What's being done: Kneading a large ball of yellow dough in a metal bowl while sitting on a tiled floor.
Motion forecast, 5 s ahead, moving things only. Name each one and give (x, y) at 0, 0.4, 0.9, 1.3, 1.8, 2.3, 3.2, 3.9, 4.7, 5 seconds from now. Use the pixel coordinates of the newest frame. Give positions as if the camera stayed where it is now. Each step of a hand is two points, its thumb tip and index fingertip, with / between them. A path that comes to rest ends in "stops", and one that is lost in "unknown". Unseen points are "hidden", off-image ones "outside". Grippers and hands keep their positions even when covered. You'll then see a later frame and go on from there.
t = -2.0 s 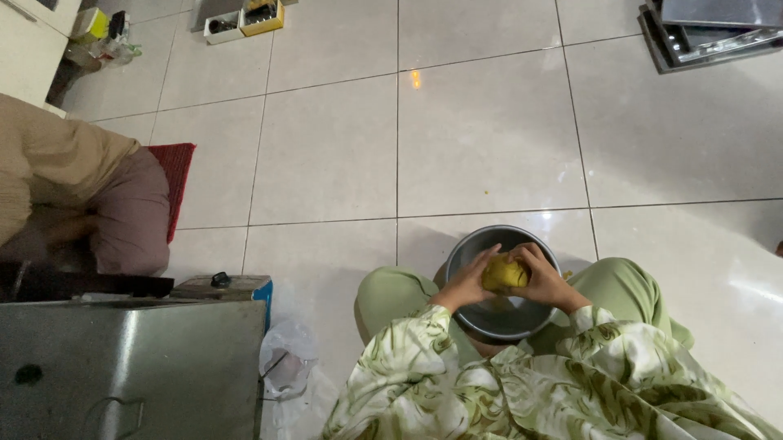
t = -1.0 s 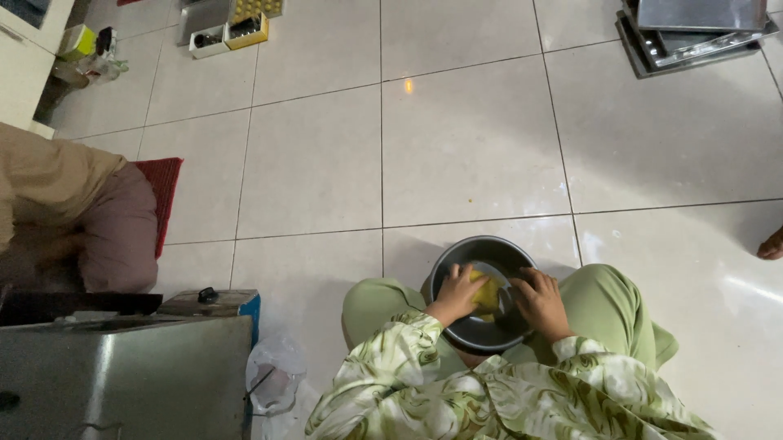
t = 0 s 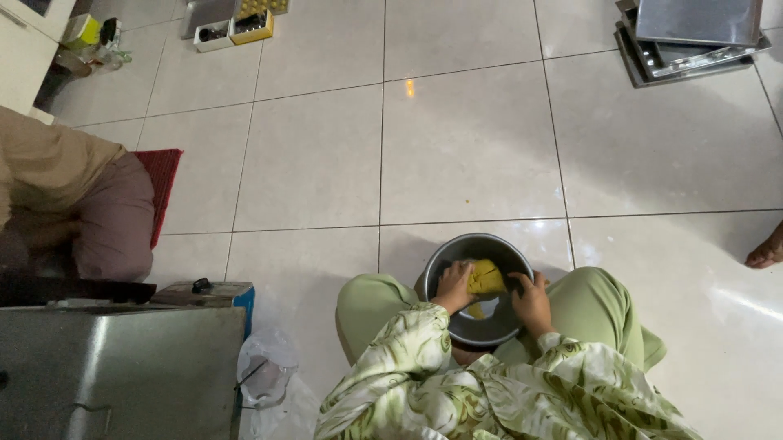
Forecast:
ball of yellow dough: (483, 277) (487, 278) (485, 300) (480, 303) (486, 274) (488, 277) (488, 279) (476, 284) (474, 280) (480, 280)
left hand: (475, 296)/(472, 273) (476, 291)/(497, 266) (468, 303)/(498, 294) (465, 314)/(489, 293) (483, 291)/(490, 259) (473, 305)/(488, 263) (491, 295)/(495, 271) (478, 300)/(481, 275) (473, 293)/(484, 274) (478, 293)/(467, 276)

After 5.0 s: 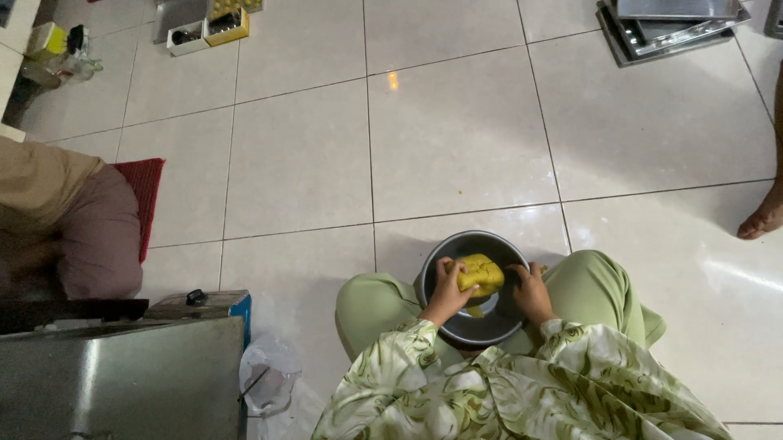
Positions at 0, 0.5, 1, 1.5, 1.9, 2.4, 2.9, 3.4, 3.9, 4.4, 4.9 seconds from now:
ball of yellow dough: (478, 275) (486, 290) (485, 278) (482, 279) (468, 278) (477, 276) (481, 287) (474, 292) (476, 282) (480, 289) (476, 279)
left hand: (477, 288)/(465, 272) (479, 313)/(493, 274) (488, 300)/(493, 260) (489, 298)/(488, 267) (464, 304)/(465, 269) (477, 298)/(475, 261) (471, 307)/(479, 269) (461, 305)/(470, 274) (463, 295)/(471, 262) (468, 308)/(474, 269) (464, 295)/(475, 265)
right hand: (518, 286)/(510, 267) (522, 289)/(514, 270) (520, 283)/(512, 268) (520, 281)/(512, 267) (518, 284)/(511, 268) (517, 286)/(509, 271) (511, 288)/(510, 261) (486, 317)/(476, 269) (489, 301)/(481, 261) (481, 312)/(481, 269) (484, 304)/(486, 266)

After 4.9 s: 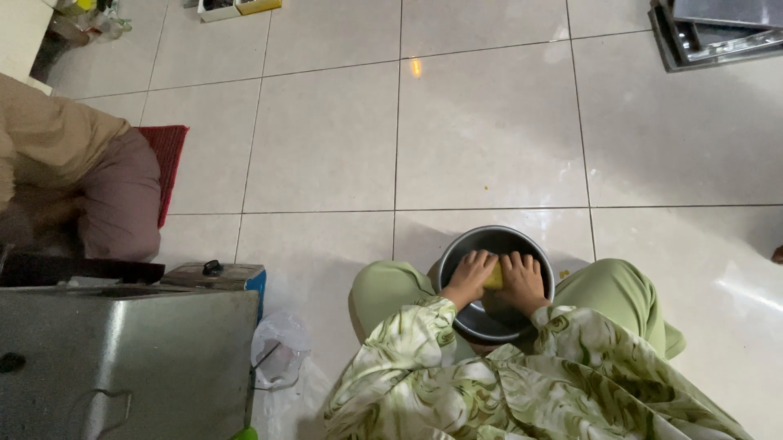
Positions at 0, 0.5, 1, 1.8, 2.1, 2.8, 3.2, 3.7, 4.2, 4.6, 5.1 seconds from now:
ball of yellow dough: (493, 273) (492, 279) (492, 293) (493, 272) (490, 279) (490, 285) (493, 281) (490, 269) (495, 269) (494, 277) (488, 263)
left hand: (479, 287)/(494, 258) (479, 295)/(488, 264) (477, 305)/(488, 278) (476, 284)/(489, 256) (473, 288)/(487, 263) (481, 300)/(490, 268) (492, 294)/(494, 261) (488, 283)/(492, 267) (482, 272)/(476, 259) (492, 257)/(493, 253) (485, 245)/(482, 244)
right hand: (499, 297)/(505, 261) (499, 299)/(500, 262) (501, 312)/(504, 280) (506, 288)/(501, 254) (506, 296)/(504, 268) (494, 308)/(499, 266) (509, 292)/(499, 262) (509, 288)/(505, 264) (493, 288)/(491, 253) (483, 298)/(493, 254) (478, 281)/(484, 241)

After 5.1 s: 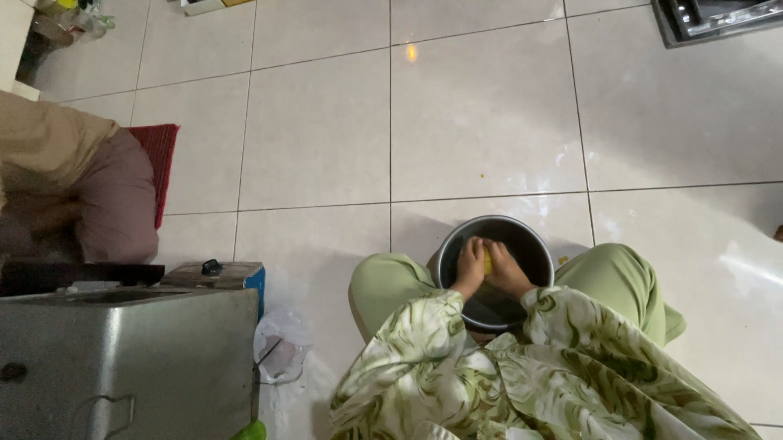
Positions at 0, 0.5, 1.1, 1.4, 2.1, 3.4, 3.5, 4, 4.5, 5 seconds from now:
ball of yellow dough: (487, 259) (489, 277) (489, 270) (492, 263) (486, 271) (495, 265) (493, 268) (492, 276) (489, 268) (501, 262)
left hand: (482, 242)/(480, 240) (481, 254)/(480, 259) (480, 250)/(482, 249) (469, 252)/(469, 243) (475, 249)/(477, 243) (484, 253)/(486, 240) (486, 258)/(485, 252) (485, 265)/(483, 249) (463, 260)/(463, 262) (493, 246)/(487, 232)
right hand: (477, 278)/(481, 237) (496, 259)/(495, 256) (494, 252)/(499, 255) (490, 281)/(497, 241) (475, 293)/(481, 250) (496, 267)/(499, 247) (484, 276)/(494, 262) (482, 297)/(495, 255) (482, 286)/(486, 248) (508, 254)/(511, 242)

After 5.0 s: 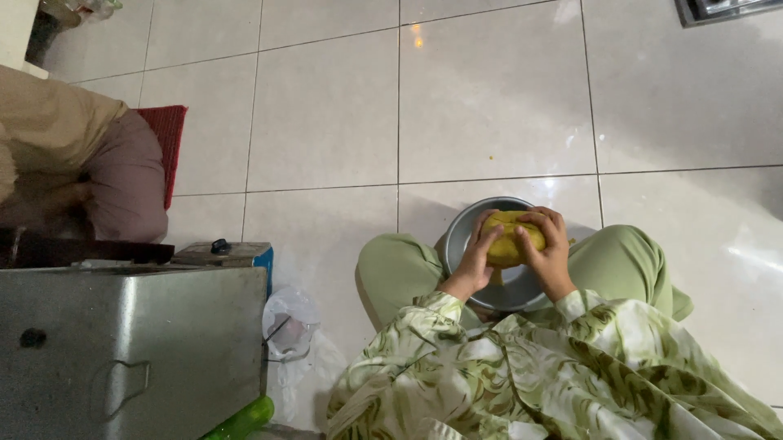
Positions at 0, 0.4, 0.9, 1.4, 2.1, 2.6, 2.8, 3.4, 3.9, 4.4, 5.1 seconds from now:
ball of yellow dough: (510, 237) (506, 240) (497, 256) (503, 243) (510, 256) (501, 232) (493, 241) (499, 247) (501, 247) (495, 251) (492, 251)
left hand: (502, 221)/(496, 207) (496, 227)/(493, 214) (489, 238)/(478, 236) (481, 215)/(491, 222) (513, 238)/(505, 227) (468, 217)/(484, 216) (462, 217)/(486, 221) (501, 226)/(493, 220) (503, 231)/(501, 222) (490, 233)/(479, 232) (481, 224)/(484, 228)
right hand: (518, 229)/(521, 217) (521, 227)/(523, 225) (519, 232)/(509, 241) (505, 244)/(503, 228) (523, 226)/(513, 230) (509, 230)/(506, 221) (497, 241)/(503, 225) (517, 223)/(504, 230) (504, 232)/(502, 227) (496, 234)/(499, 231) (486, 232)/(502, 217)

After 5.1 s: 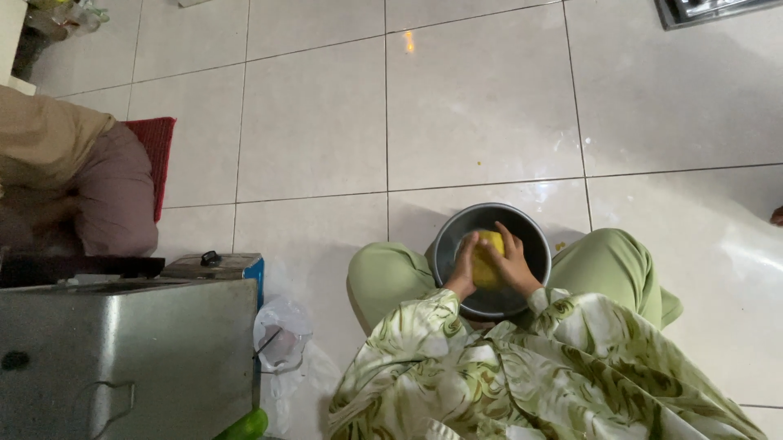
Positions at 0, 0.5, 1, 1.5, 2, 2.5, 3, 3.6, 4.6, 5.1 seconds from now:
ball of yellow dough: (487, 258) (489, 250) (491, 252) (495, 258) (489, 255) (494, 247) (490, 244) (488, 242) (487, 253) (511, 233)
left hand: (476, 232)/(479, 235) (457, 226)/(470, 217) (473, 226)/(484, 225) (477, 239)/(479, 241) (479, 254)/(476, 236) (479, 250)/(481, 233) (486, 249)/(483, 249) (465, 228)/(473, 211) (458, 232)/(464, 205) (457, 231)/(462, 203)
right hand: (481, 240)/(497, 224) (494, 235)/(498, 219) (487, 258)/(494, 225) (510, 243)/(503, 238) (490, 280)/(485, 242) (500, 269)/(502, 236) (490, 265)/(491, 227) (483, 261)/(487, 225) (489, 273)/(486, 235) (508, 255)/(521, 203)

